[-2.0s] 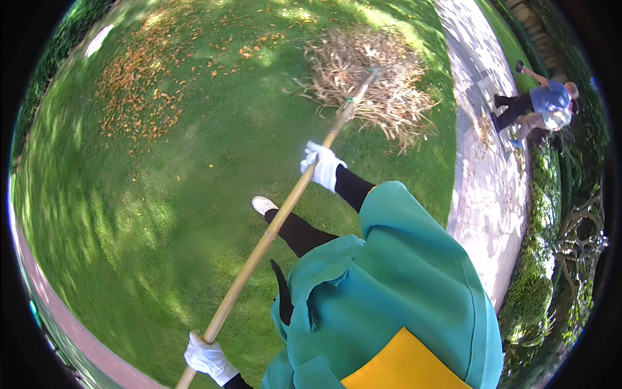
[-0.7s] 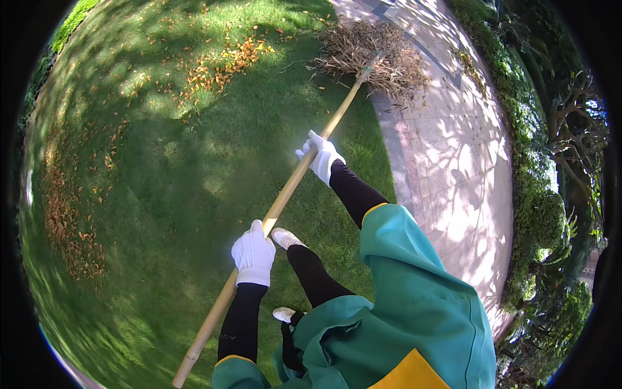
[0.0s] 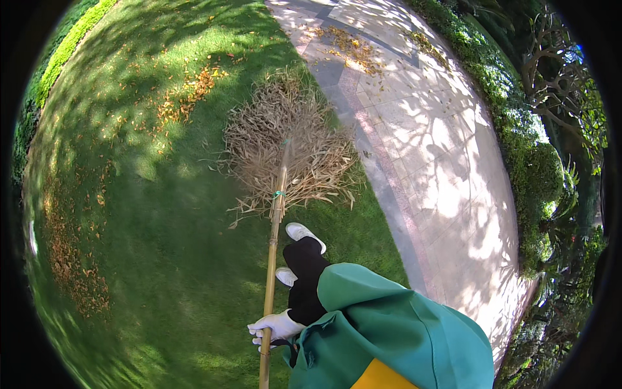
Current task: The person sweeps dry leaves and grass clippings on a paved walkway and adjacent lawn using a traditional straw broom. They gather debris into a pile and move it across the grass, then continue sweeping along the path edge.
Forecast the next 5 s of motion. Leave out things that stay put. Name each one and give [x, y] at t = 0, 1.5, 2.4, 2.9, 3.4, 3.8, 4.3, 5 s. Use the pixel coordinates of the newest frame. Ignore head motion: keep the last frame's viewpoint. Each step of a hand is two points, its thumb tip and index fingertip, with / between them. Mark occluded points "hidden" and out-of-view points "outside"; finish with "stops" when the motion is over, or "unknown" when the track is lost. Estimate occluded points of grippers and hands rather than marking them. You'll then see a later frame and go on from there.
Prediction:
straw broom with bamboo handle: [277, 212] [415, 71] [263, 134] [185, 256] [234, 72] [283, 18] [209, 153] outside
small pile of dry leaves: [187, 95] [187, 95] [158, 107] [137, 107] stops
left hand: outside [302, 226]/[298, 224] outside outside [186, 360]/[183, 368] [145, 174]/[150, 161] outside [450, 388]/outside
right hand: [249, 323]/[258, 327] [360, 117]/[359, 124] [258, 201]/[271, 211] [220, 321]/[229, 321] [228, 115]/[231, 122] [285, 49]/[288, 54] [225, 181]/[237, 183] outside

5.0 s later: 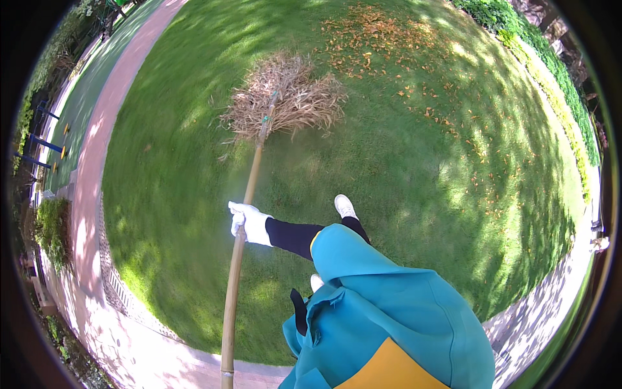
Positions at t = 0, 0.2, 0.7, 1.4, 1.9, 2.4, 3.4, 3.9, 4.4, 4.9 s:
straw broom with bamboo handle: [259, 146] [297, 104] [425, 109] [295, 81] [265, 53] [350, 24] [361, 10] [377, 34] [406, 73] [495, 114]
left hand: outside [137, 359]/[124, 342] [221, 117]/[224, 109] [158, 351]/[148, 344] [83, 201]/[81, 193] [140, 81]/[143, 69] outside [201, 6]/[199, 6] outside [368, 32]/[371, 31]
right hand: [232, 200]/[238, 208] [254, 145]/[258, 153] [409, 124]/[416, 136] [241, 146]/[250, 148] [221, 87]/[221, 91] [325, 52]/[326, 53] [349, 30]/[345, 30] [347, 34]/[344, 35] [379, 48]/[376, 48] [470, 116]/[467, 115]

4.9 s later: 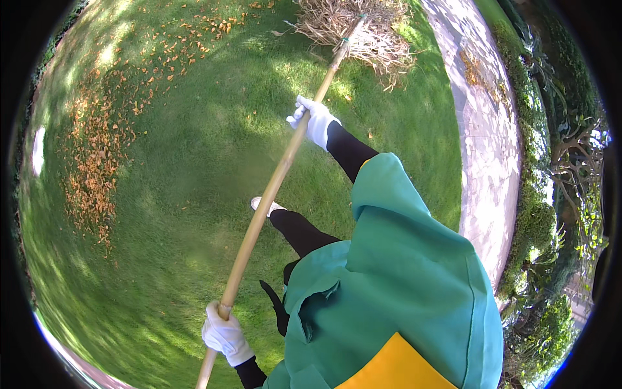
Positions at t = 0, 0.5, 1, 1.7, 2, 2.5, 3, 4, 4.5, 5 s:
straw broom with bamboo handle: [334, 65] [293, 227] [415, 121] [404, 147] [295, 213] [194, 324] [146, 333] [88, 259] [132, 341] [86, 270]
small pile of dry leaves: [302, 32] [302, 32] [404, 26] [344, 2] stops
large pile of dry orange leaves: [97, 156] [97, 156] [97, 156] [97, 156] [97, 156] [78, 262] [66, 257] [46, 245] [51, 243] [38, 194]
left hand: [222, 311]/[219, 309] outside [344, 315]/[344, 317] [339, 374]/[336, 375] outside [393, 388]/outside outside outside outside outside
right hand: [300, 97]/[302, 106] [281, 297]/[290, 306] [390, 141]/[393, 149] [370, 143]/[379, 152] [283, 212]/[296, 217] [218, 324]/[224, 321] [173, 350]/[179, 350] [120, 246]/[122, 251] [160, 356]/[162, 356] [102, 304]/[104, 305]

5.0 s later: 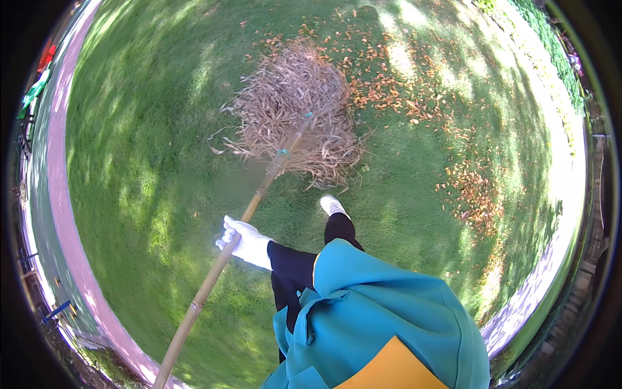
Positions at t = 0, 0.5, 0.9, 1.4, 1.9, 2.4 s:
straw broom with bamboo handle: [269, 178] [480, 179] [445, 209] [292, 265] [460, 245] [469, 277]
large pile of dry orange leaves: [394, 95] [389, 62] stops
left hand: outside [305, 173]/[312, 165] [175, 303]/[169, 300] outside [266, 337]/[266, 346] [369, 316]/[372, 312]
right hand: [228, 216]/[232, 225] [452, 170]/[450, 179] [412, 193]/[409, 201] [260, 299]/[267, 308] [431, 235]/[428, 241] [472, 245]/[471, 253]

